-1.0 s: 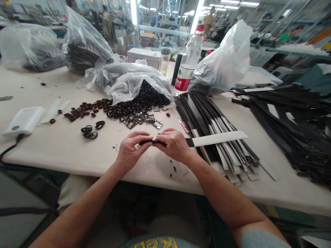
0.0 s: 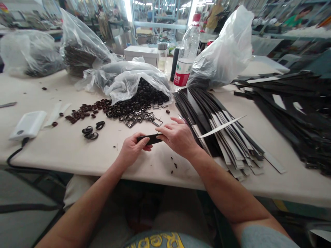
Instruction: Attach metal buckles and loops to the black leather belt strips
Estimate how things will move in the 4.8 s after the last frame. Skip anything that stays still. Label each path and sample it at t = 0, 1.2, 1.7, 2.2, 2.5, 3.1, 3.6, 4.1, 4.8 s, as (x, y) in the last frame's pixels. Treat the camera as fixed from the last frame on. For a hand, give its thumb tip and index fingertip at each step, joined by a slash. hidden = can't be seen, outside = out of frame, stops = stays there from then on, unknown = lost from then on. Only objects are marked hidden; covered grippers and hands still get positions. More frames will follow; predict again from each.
black leather belt strip: (195, 136) (187, 132) (190, 136) (192, 134) (206, 128) (207, 130) (207, 131) (201, 134) (202, 133)
left hand: (151, 138)/(148, 140) (150, 144)/(150, 142) (153, 143)/(153, 136) (148, 138)/(148, 139) (138, 137)/(147, 155) (126, 127)/(127, 130) (125, 120)/(125, 121) (143, 130)/(140, 131) (139, 129)/(137, 129)
right hand: (157, 136)/(156, 133) (149, 148)/(149, 139) (151, 142)/(156, 142) (152, 145)/(156, 143) (167, 123)/(170, 124) (165, 127)/(167, 127) (161, 129)/(164, 129) (157, 132)/(158, 132) (158, 129)/(160, 128)

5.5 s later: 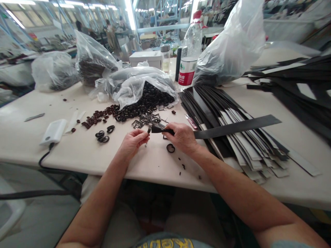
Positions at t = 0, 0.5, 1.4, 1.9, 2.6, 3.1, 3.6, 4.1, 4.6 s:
black leather belt strip: (212, 132) (219, 131) (205, 133) (200, 131) (195, 131) (201, 132) (196, 135) (215, 128) (220, 128)
black belt keeper loop: (171, 148) (171, 148) (148, 133) (148, 138) (147, 144) (159, 138) hidden hidden hidden
left hand: (149, 133)/(146, 135) (166, 149)/(168, 144) (152, 133)/(150, 128) (156, 138)/(155, 131) (147, 132)/(148, 138) (158, 141)/(156, 141) (156, 142)/(156, 140) (144, 130)/(145, 131) (149, 128)/(149, 128)
right hand: (163, 132)/(164, 132) (167, 127)/(170, 127) (158, 136)/(162, 137) (158, 140)/(162, 140) (157, 143)/(161, 143) (158, 139)/(163, 140) (154, 148)/(154, 137) (169, 128)/(170, 126) (176, 120)/(177, 119)

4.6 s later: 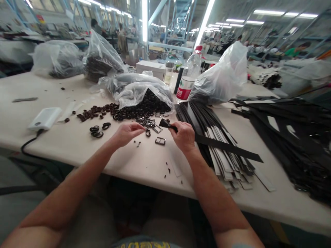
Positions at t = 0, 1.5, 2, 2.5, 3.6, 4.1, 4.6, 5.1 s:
black leather belt strip: (205, 141) (201, 143) (201, 144) (201, 145) (191, 146) (194, 146) (192, 147) (197, 162)
square metal buckle: (160, 141) (139, 137) (124, 131) (117, 135) (142, 131) (143, 134) (148, 137) (151, 142)
left hand: (145, 130)/(145, 130) (136, 134)/(135, 136) (120, 129)/(118, 132) (110, 133)/(109, 136) (138, 124)/(134, 128) (142, 128)/(138, 132) (146, 134)/(143, 138) (149, 139)/(146, 141)
right hand: (169, 128)/(170, 127) (160, 136)/(161, 133) (159, 137)/(160, 133) (158, 138)/(159, 134) (150, 144)/(151, 140) (152, 140)/(154, 136) (152, 143)/(155, 135) (154, 147)/(153, 150)

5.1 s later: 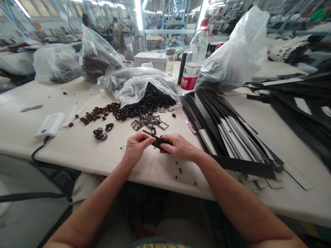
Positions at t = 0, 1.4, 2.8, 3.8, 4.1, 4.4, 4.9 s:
black leather belt strip: (213, 161) (166, 154) (169, 154) (217, 162) (186, 132) (182, 111) (169, 113)
square metal buckle: (157, 142) (160, 148) (160, 145) (156, 143) (148, 131) (159, 137) (158, 133)
black belt keeper loop: hidden hidden hidden hidden (165, 131) (172, 122) (165, 120)
left hand: (154, 138)/(151, 140) (153, 152)/(151, 147) (155, 143)/(155, 145) (156, 139)/(154, 141) (148, 130)/(145, 128) (160, 140)/(158, 135) (162, 138)/(161, 135)
right hand: (161, 146)/(160, 149) (162, 154)/(162, 160) (163, 146)/(167, 150) (162, 142)/(162, 142) (152, 146)/(151, 152) (166, 126)/(164, 133) (158, 140)/(153, 135)

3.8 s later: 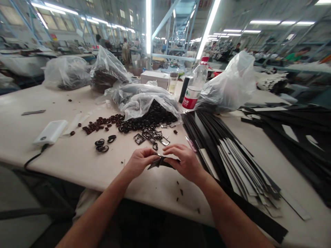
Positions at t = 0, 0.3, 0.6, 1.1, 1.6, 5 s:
black leather belt strip: (220, 187) (189, 153) (186, 133) (174, 133) (171, 129) (160, 132)
square metal buckle: (160, 161) (152, 148) (163, 156) (162, 151) (169, 143) (165, 149)
black belt keeper loop: hidden (168, 150) (176, 142) (169, 139) (170, 135) (162, 140)
left hand: (160, 157)/(157, 159) (153, 147)/(149, 145) (164, 159)/(161, 153) (165, 157)/(164, 153) (172, 159)/(170, 157) (168, 158)/(169, 152)
right hand: (165, 161)/(165, 160) (156, 165)/(153, 170) (171, 146)/(167, 151) (163, 160)/(157, 153) (169, 148)/(161, 149) (162, 151)/(163, 158)

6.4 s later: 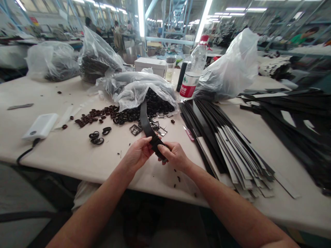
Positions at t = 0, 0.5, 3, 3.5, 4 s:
black leather belt strip: (148, 129) (151, 127) (306, 134) outside hidden
left hand: (153, 137)/(157, 136) (161, 144)/(160, 136) unknown
right hand: (157, 146)/(158, 154) (161, 142)/(160, 151) (319, 147)/(321, 144) outside (297, 133)/(293, 135)

